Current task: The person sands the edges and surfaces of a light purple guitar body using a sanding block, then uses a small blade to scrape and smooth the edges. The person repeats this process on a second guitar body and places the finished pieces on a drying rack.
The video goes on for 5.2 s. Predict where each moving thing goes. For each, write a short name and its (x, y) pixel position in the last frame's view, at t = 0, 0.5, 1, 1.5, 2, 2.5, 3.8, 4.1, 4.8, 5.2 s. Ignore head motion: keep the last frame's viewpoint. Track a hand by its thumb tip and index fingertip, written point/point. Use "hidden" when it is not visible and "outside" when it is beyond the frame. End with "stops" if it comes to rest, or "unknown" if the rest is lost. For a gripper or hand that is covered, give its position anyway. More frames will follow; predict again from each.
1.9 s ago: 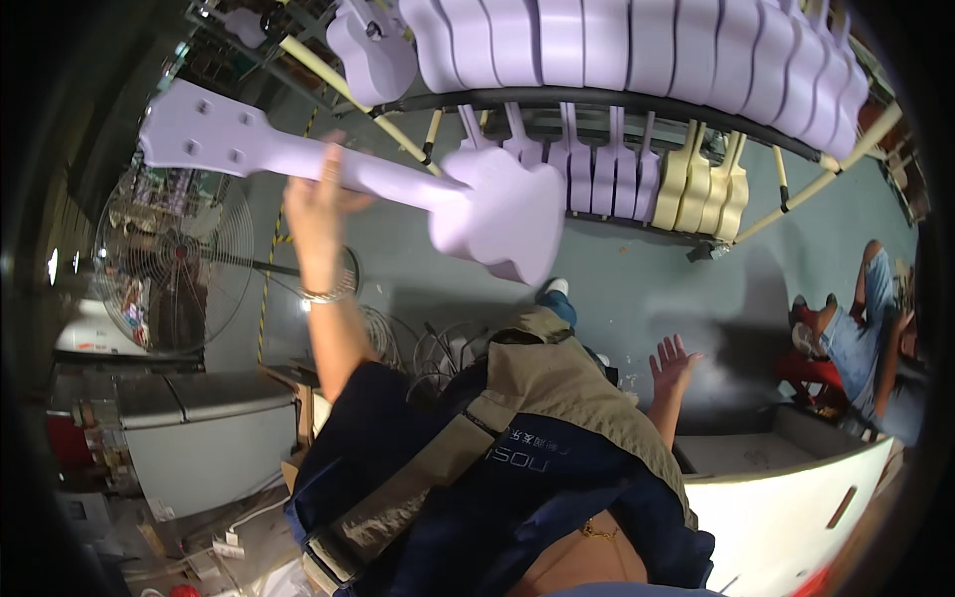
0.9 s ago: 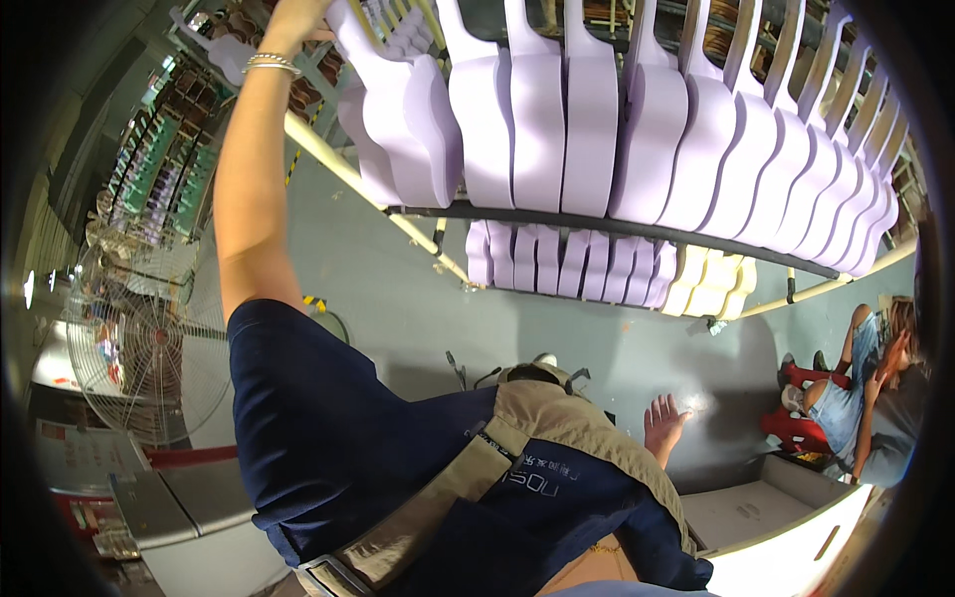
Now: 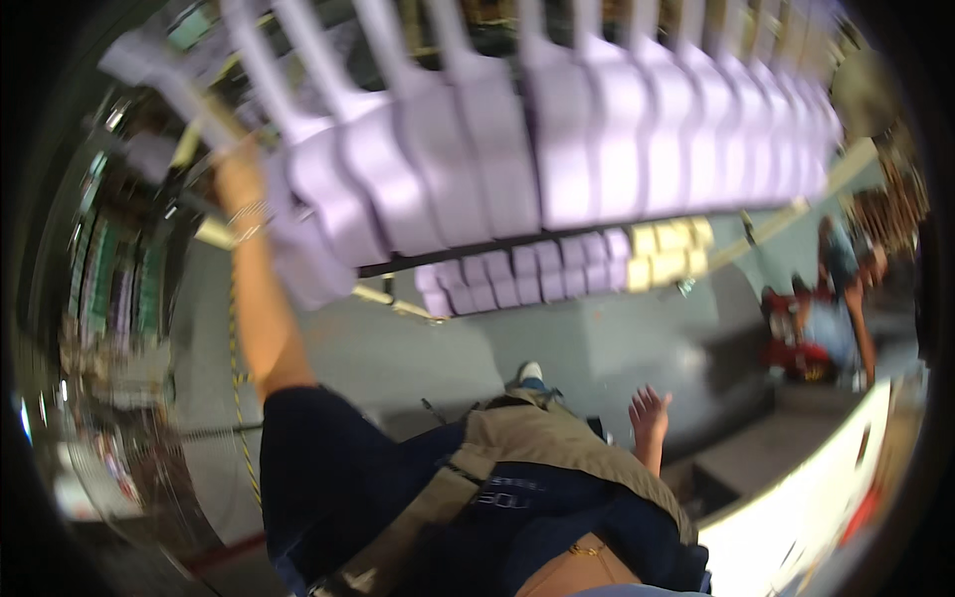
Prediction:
light purple ukulele: (284, 216) (566, 346) (740, 433) (757, 447) (754, 462) (758, 462) (738, 500) (732, 504) (687, 491) (681, 489)
left hand: (249, 142)/(241, 150) (576, 343)/(562, 311) (829, 435)/(828, 420) (863, 426)/(859, 417) (860, 440)/(857, 434) (854, 443)/(851, 441) (849, 499)/(848, 497) (839, 510)/(837, 508) (763, 527)/(754, 528) (758, 527)/(751, 527)
right hand: (670, 393)/(646, 386) (700, 434)/(680, 423) (732, 562)/(737, 530) (721, 573)/(729, 544) (707, 586)/(715, 556) outside/(711, 568) outside/(685, 586) outside/(675, 579) outside outside

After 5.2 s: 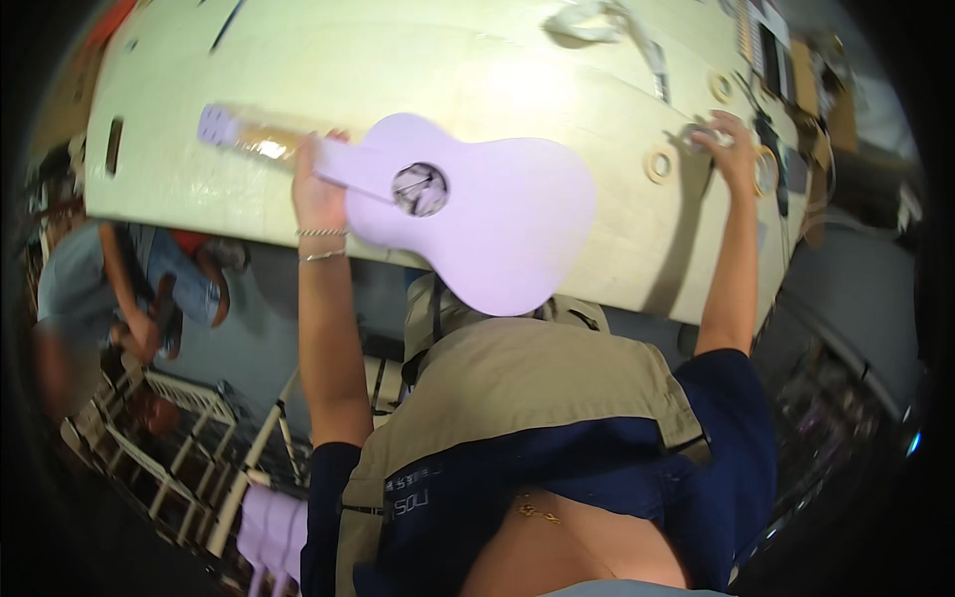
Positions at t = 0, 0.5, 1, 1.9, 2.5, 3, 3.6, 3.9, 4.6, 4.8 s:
small gray folded sandpaper: (701, 134) (455, 141) (446, 147) (412, 138) (418, 141) (415, 138) (401, 131) (401, 129) (412, 135) (393, 126)
left hand: (304, 140)/(318, 132) (349, 112)/(330, 92) (338, 115)/(328, 97) stops
right hand: (696, 133)/(709, 129) (448, 155)/(456, 131) (435, 157)/(446, 142) (407, 150)/(419, 134) (409, 152)/(425, 140) (404, 152)/(420, 137) (399, 148)/(412, 133) (389, 143)/(403, 127) (402, 151)/(415, 133) (387, 138)/(399, 122)

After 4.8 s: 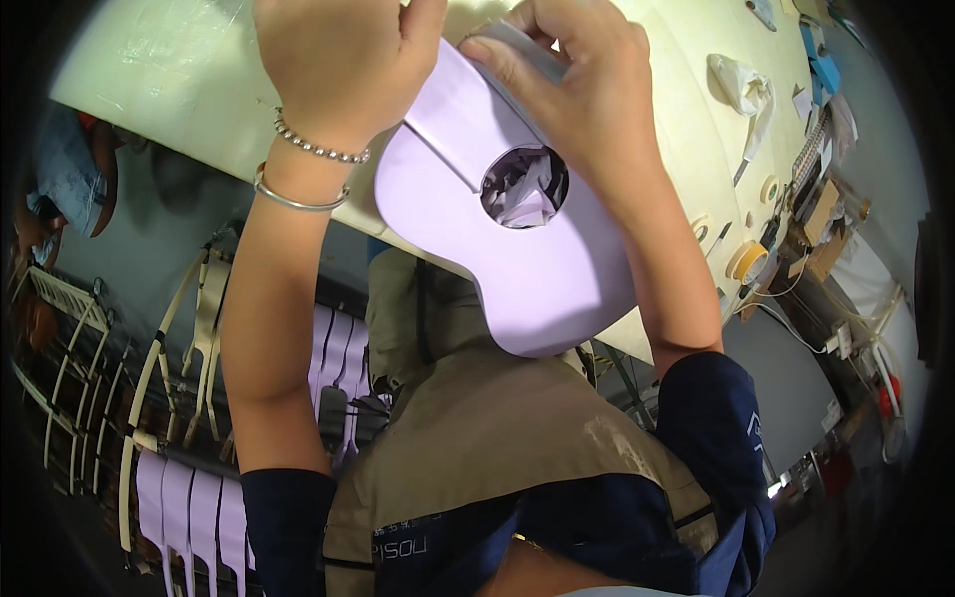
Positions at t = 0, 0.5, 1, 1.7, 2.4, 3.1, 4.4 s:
small gray folded sandpaper: (519, 51) (594, 158) (594, 152) (597, 148) (591, 147) (572, 117) (710, 147)
right hand: (482, 58)/(517, 47) (553, 155)/(589, 154) (551, 149)/(581, 147) (555, 147)/(579, 135) (548, 145)/(576, 139) (529, 121)/(557, 109) (701, 165)/(734, 132)

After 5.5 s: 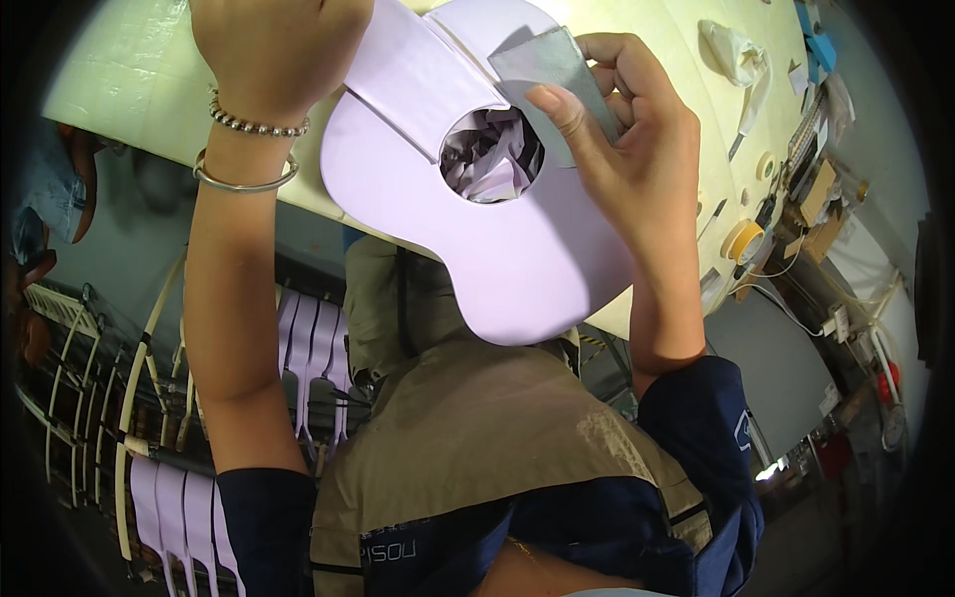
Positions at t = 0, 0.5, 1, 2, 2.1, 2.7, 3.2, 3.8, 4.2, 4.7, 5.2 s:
small gray folded sandpaper: (552, 75) (568, 69) (563, 90) (546, 73) (551, 80) (567, 101) (571, 100) (513, 22) (504, 18) outside (729, 115)
right hand: (523, 99)/(577, 74) (527, 81)/(563, 63) (524, 102)/(558, 94) (515, 93)/(558, 90) (516, 96)/(559, 93) (524, 110)/(564, 101) (528, 103)/(567, 97) (475, 49)/(527, 33) (468, 40)/(519, 28) (459, 31)/(508, 18) (679, 76)/(672, 72)

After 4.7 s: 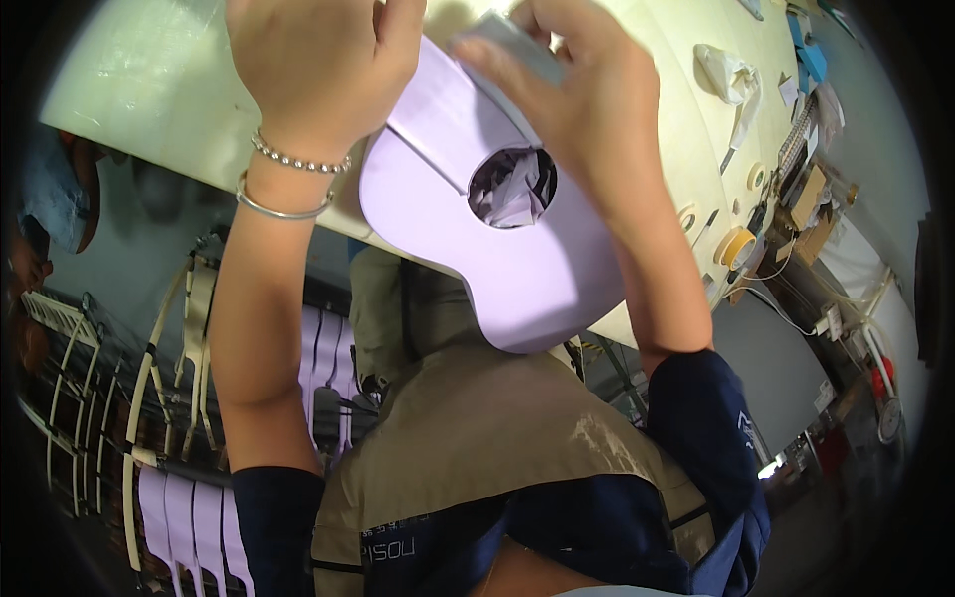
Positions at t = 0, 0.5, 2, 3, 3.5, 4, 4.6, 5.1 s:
small gray folded sandpaper: (512, 46) (684, 128) (706, 112) stops
gray sanding block with blue edge: hidden (757, 317) (546, 42) (602, 139) (597, 139) (581, 123) (598, 157) (580, 121)
right hand: (483, 69)/(526, 58) (675, 105)/(668, 98) (521, 95)/(509, 26) (582, 178)/(577, 136) (566, 167)/(557, 118) (544, 136)/(533, 87) (571, 193)/(563, 156) (551, 155)/(543, 108)

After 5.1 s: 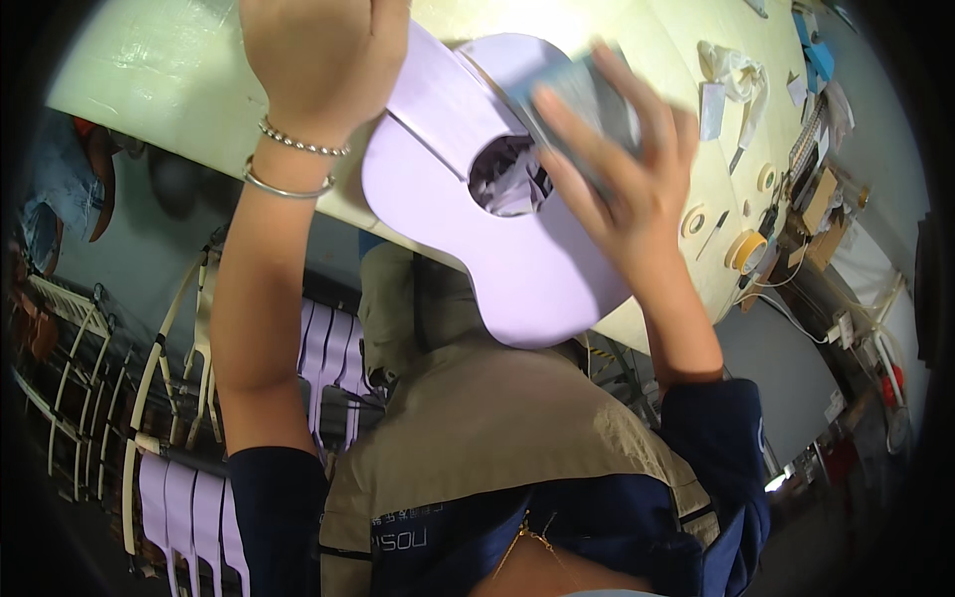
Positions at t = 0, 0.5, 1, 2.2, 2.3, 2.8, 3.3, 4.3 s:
light purple ukulele: (491, 161) (500, 163) (498, 161) (480, 154) (483, 152) (504, 160) (503, 154) (680, 416)
gray sanding block with blue edge: (579, 112) (504, 35) (610, 190) (550, 73) (546, 55) (632, 171) (739, 287) (739, 287)
left hand: outside outside outside outside outside outside (438, 166)/(443, 85) unknown
right hand: (553, 148)/(542, 99) (505, 72)/(487, 12) (583, 221)/(582, 180) (539, 108)/(516, 57) (530, 96)/(502, 42) (610, 196)/(601, 158) (670, 260)/(674, 237) (714, 314)/(815, 267)

